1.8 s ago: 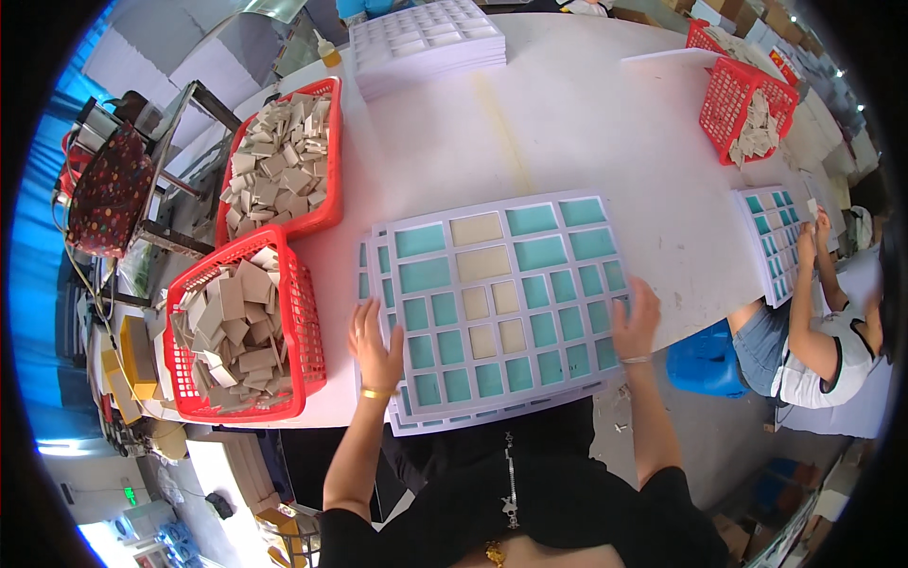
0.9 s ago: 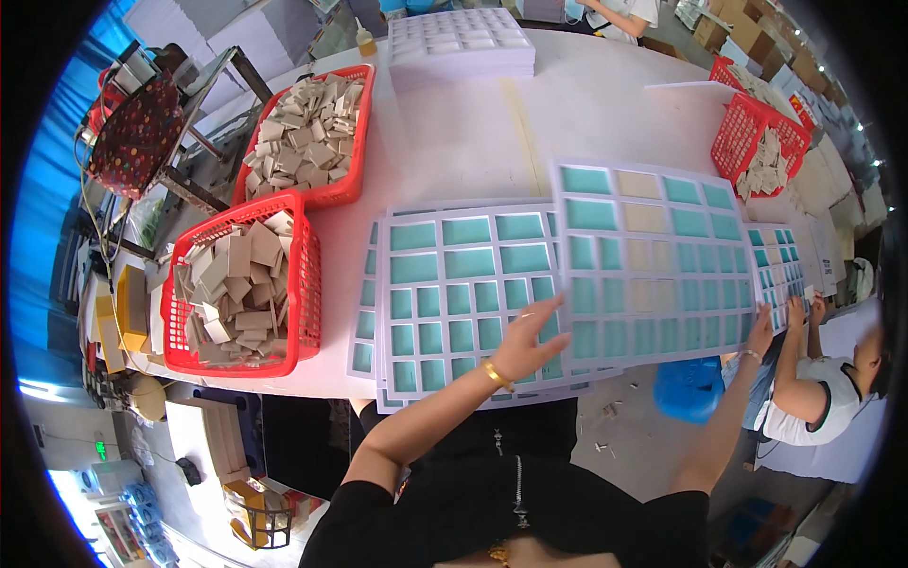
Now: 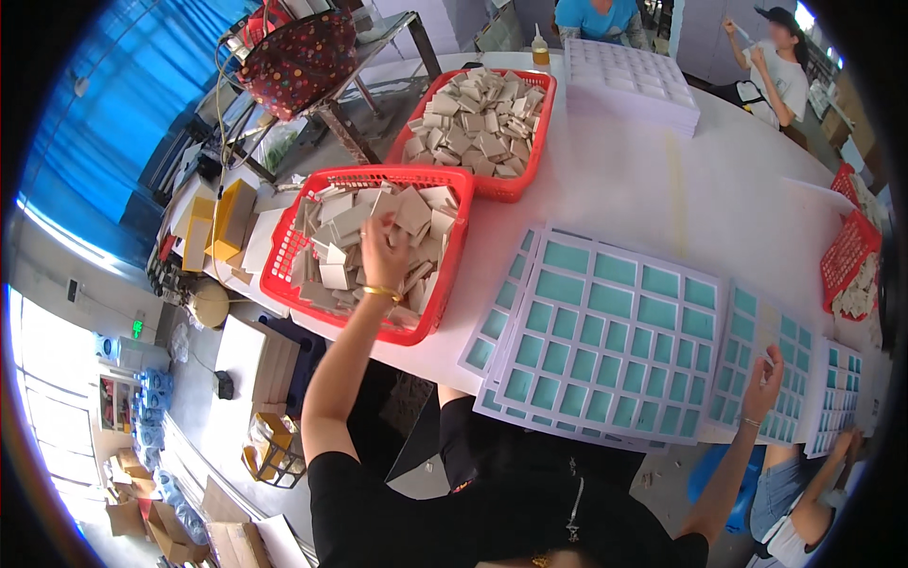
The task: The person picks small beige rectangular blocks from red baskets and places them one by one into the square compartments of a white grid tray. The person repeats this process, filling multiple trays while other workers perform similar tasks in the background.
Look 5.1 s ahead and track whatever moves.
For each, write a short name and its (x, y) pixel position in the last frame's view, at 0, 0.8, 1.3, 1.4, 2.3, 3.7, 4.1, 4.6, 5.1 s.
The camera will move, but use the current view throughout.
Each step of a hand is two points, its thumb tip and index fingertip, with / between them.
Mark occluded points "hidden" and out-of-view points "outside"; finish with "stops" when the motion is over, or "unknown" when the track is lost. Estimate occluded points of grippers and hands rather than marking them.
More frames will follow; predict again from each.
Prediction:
large beige rectangular block: hidden hidden (621, 301) (620, 282) (614, 269) stops
large beige rectangular block: hidden (407, 207) (652, 314) (677, 317) (636, 307) (609, 300) stops
left hand: (403, 233)/(392, 216) (407, 218)/(386, 209) (610, 300)/(628, 285) (609, 276)/(623, 260) (574, 265)/(588, 262) outside outside outside (537, 132)/(529, 115)
right hand: (762, 360)/(772, 345) (668, 341)/(680, 318) (659, 321)/(663, 315) (683, 331)/(689, 321) (647, 317)/(653, 303) (611, 323)/(615, 310) (609, 325)/(612, 315) (606, 323)/(607, 317) (602, 331)/(605, 320)

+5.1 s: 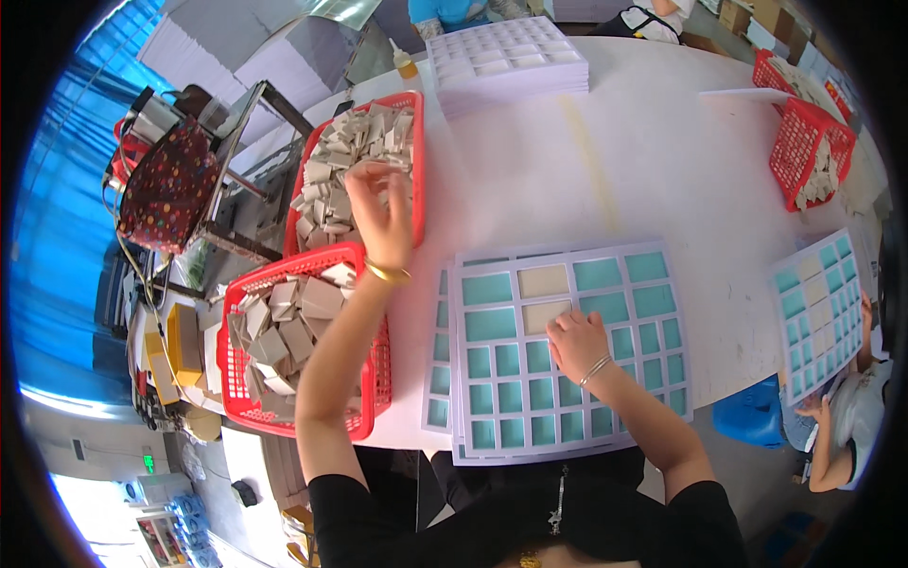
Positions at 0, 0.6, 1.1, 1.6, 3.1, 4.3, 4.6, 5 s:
small beige block: hidden hidden hidden hidden (512, 404) (542, 349) stops
small beige block: hidden hidden hidden hidden hidden hidden (526, 382) (549, 350)
small beige block: hidden hidden hidden hidden hidden (522, 405) (543, 402) (535, 365)
left hand: (396, 183)/(379, 169) (384, 197)/(370, 192) (384, 200)/(373, 189) (353, 175)/(344, 173) (507, 424)/(514, 418) (500, 394)/(499, 383) (522, 385)/(518, 369) (528, 371)/(534, 364)
right hand: (554, 344)/(553, 331) (551, 354)/(549, 336) (548, 351)/(547, 335) (546, 346)/(546, 334) (521, 438)/(526, 423) (538, 349)/(538, 341) (539, 396)/(537, 388) (556, 362)/(555, 345)

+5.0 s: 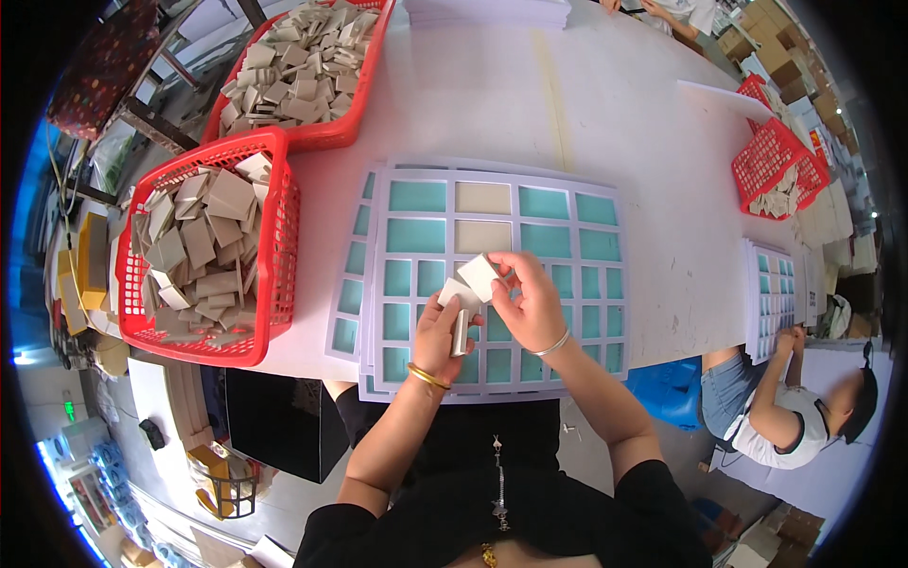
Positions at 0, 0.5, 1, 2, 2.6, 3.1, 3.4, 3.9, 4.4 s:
white grid tray with teal compartments: (498, 275) (498, 275) (498, 275) (498, 275) (498, 275) (498, 275) (498, 278) (534, 256) (659, 277)
small beige block: (480, 277) (524, 262) (502, 276) stops
small beige block: (457, 297) (464, 317) (461, 326) hidden (458, 316) stops
small beige block: (460, 334) hidden hidden (465, 339) (492, 322) stops
left hand: (455, 295)/(461, 290) (452, 308)/(452, 301) (457, 312)/(456, 303) (453, 312)/(452, 288) (463, 361)/(479, 345) (379, 336)/(368, 308) (390, 347)/(375, 315) (404, 339)/(391, 309) (547, 343)/(555, 310)
right hand: (491, 287)/(493, 267) (537, 267)/(538, 253) (519, 270)/(516, 259) (479, 340)/(475, 317) (512, 319)/(510, 310) (545, 326)/(549, 298) (613, 340)/(628, 327) (662, 334)/(659, 328) (746, 323)/(762, 319)

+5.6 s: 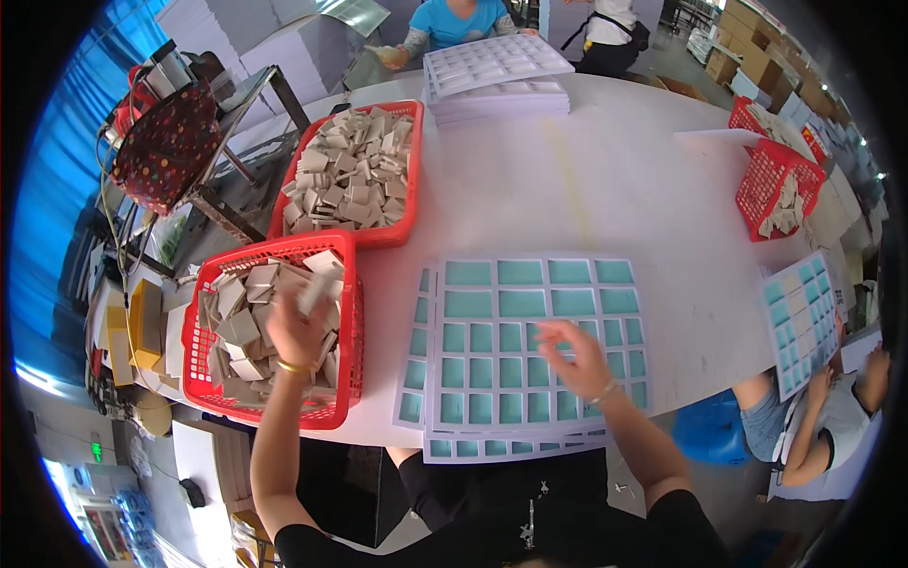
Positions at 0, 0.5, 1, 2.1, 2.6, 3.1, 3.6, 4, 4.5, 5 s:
large beige rectangular block: (312, 294) (513, 382) (548, 325) (521, 270) stops
large beige rectangular block: hidden (527, 402) (562, 354) (561, 301) (514, 302) stops
left hand: (322, 298)/(302, 292) (489, 405)/(518, 405) (511, 337)/(506, 316) (490, 273)/(509, 268) (484, 282)/(508, 283) (488, 286)/(510, 284) (398, 187)/(395, 178) (383, 241)/(377, 217) (377, 231)/(369, 215) (381, 231)/(374, 219)
right hand: (542, 352)/(541, 324) (530, 372)/(517, 358) (571, 337)/(571, 318) (575, 309)/(576, 296) (530, 300)/(525, 295) (514, 323)/(502, 307) (515, 320)/(518, 317) (519, 324)/(521, 317) stops

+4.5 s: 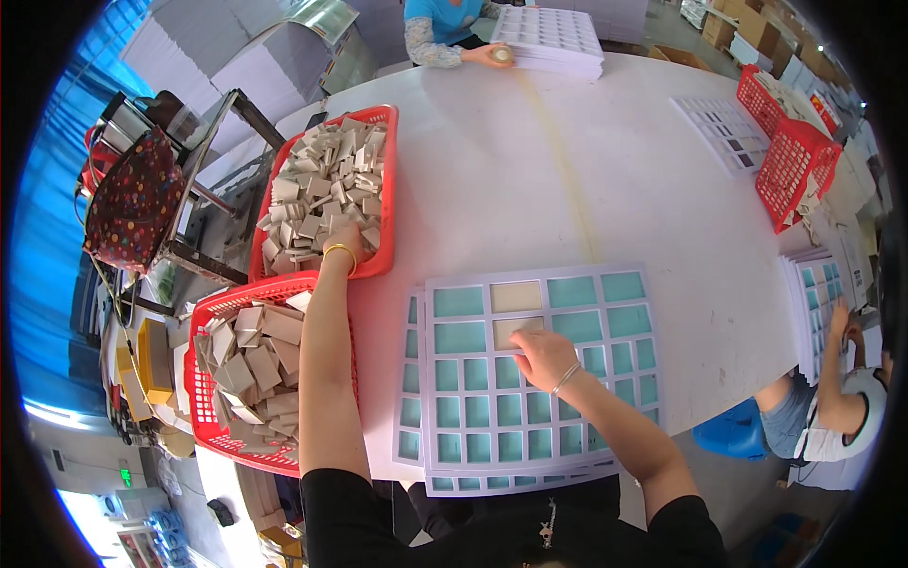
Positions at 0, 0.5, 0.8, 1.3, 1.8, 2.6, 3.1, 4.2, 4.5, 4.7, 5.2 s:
small beige block: hidden hidden hidden (471, 340) (480, 356) (500, 366) (505, 365) hidden hidden hidden (505, 368)
small beige block: hidden hidden hidden (502, 327) (515, 346) (541, 358) (533, 361) hidden hidden hidden (535, 367)
small beige block: hidden hidden hidden hidden hidden hidden hidden (501, 358) (499, 356) (500, 359) (564, 356)
small beige block: hidden hidden hidden hidden hidden hidden hidden (488, 373) (485, 369) (487, 374) (489, 402)
small beige block: hidden hidden hidden hidden hidden hidden hidden hidden hidden (497, 402) (467, 417)
left hand: (366, 253)/(355, 236) (369, 252)/(362, 239) (337, 210)/(325, 204) (498, 348)/(491, 328) (485, 351)/(482, 341) (486, 366)/(485, 361) (495, 379)/(495, 375) (495, 371)/(495, 350) (485, 374)/(482, 354) (487, 374)/(487, 359) (480, 398)/(477, 389)
right hand: (519, 354)/(519, 343) (521, 356)/(520, 344) (517, 355)/(516, 343) (511, 329)/(515, 304) (529, 342)/(532, 329) (549, 351)/(549, 342) (538, 360)/(533, 349) (507, 385)/(511, 357) (504, 387)/(509, 358) (508, 390)/(510, 360) (567, 378)/(572, 353)

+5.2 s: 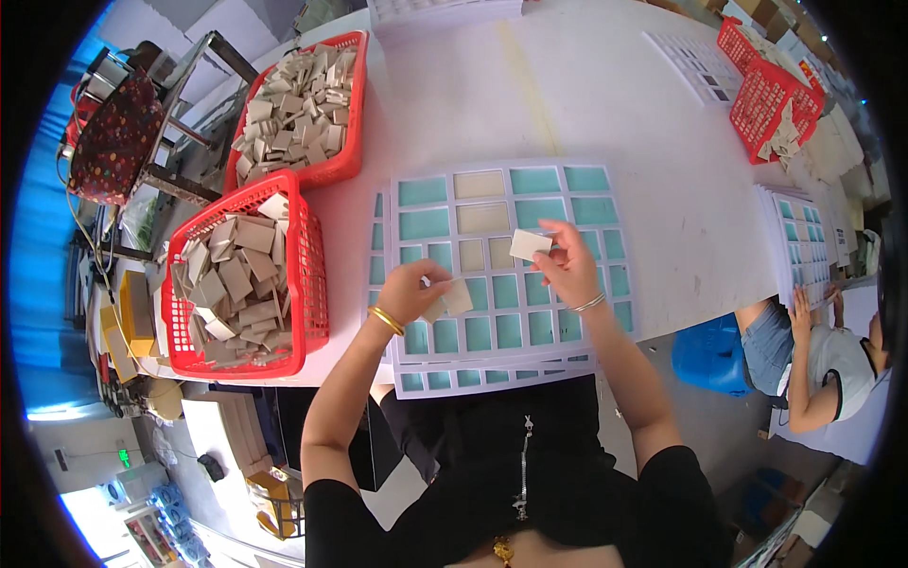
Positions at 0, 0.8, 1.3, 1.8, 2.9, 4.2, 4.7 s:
white grid tray with teal compartments: (506, 256) (506, 256) (506, 256) (506, 256) (679, 227) (794, 241) (794, 241)
small beige block: (531, 246) (505, 293) (504, 295) (503, 292) (503, 292) hidden hidden
small beige block: (457, 297) (471, 295) (475, 297) (473, 295) (473, 295) hidden hidden
small beige block: (434, 308) (445, 326) (417, 339) (392, 351) (585, 321) (507, 267) (470, 306)
left hand: (446, 287)/(443, 279) (458, 302)/(458, 296) (452, 316)/(465, 311) (379, 329)/(375, 309) (584, 290)/(587, 274) (295, 338)/(291, 326) (233, 302)/(226, 299)
right hand: (533, 261)/(536, 237) (515, 285)/(508, 275) (512, 307)/(509, 304) (627, 292)/(644, 271) (765, 255)/(771, 247) (517, 268)/(516, 246) (477, 301)/(469, 294)

